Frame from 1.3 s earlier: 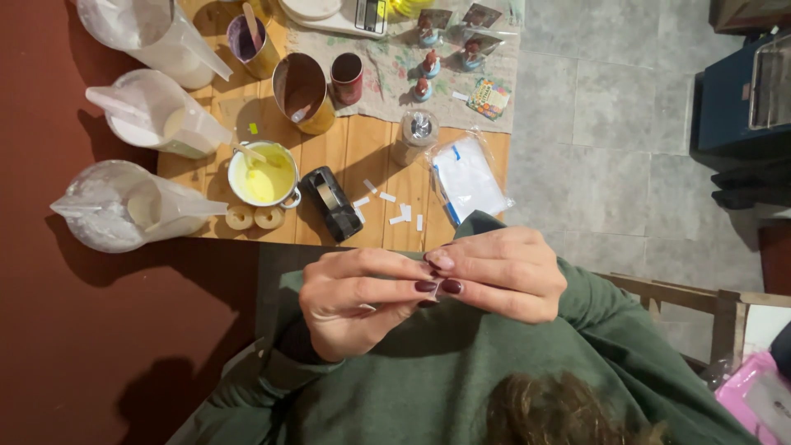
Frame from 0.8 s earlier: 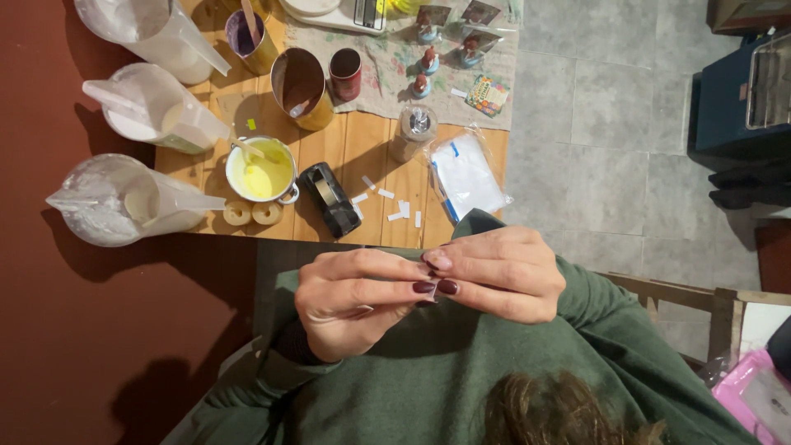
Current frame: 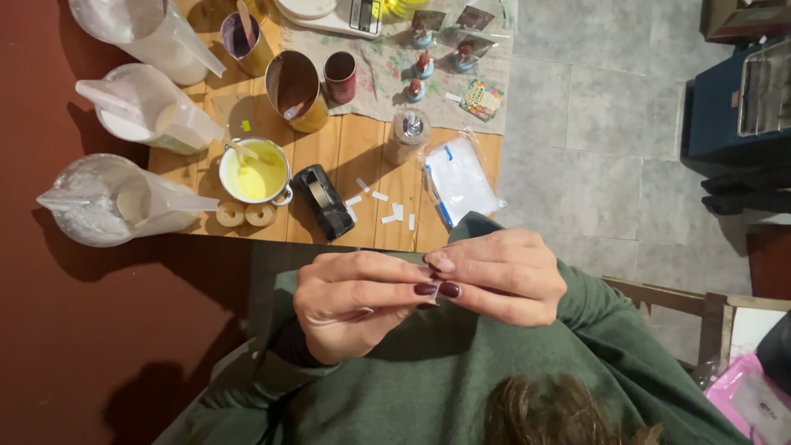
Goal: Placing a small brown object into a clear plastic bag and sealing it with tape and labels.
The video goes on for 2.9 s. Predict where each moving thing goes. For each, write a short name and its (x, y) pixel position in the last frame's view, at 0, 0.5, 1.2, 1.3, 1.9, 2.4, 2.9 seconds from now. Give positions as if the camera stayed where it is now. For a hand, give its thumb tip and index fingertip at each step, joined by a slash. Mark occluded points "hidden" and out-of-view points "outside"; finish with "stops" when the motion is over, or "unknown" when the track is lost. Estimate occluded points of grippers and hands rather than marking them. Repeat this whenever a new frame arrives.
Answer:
right hand: (453, 280)/(455, 278) (449, 282)/(450, 280) (446, 287)/(450, 284) (445, 287)/(450, 284) (444, 287)/(448, 284) (445, 287)/(447, 284) (433, 279)/(445, 265)

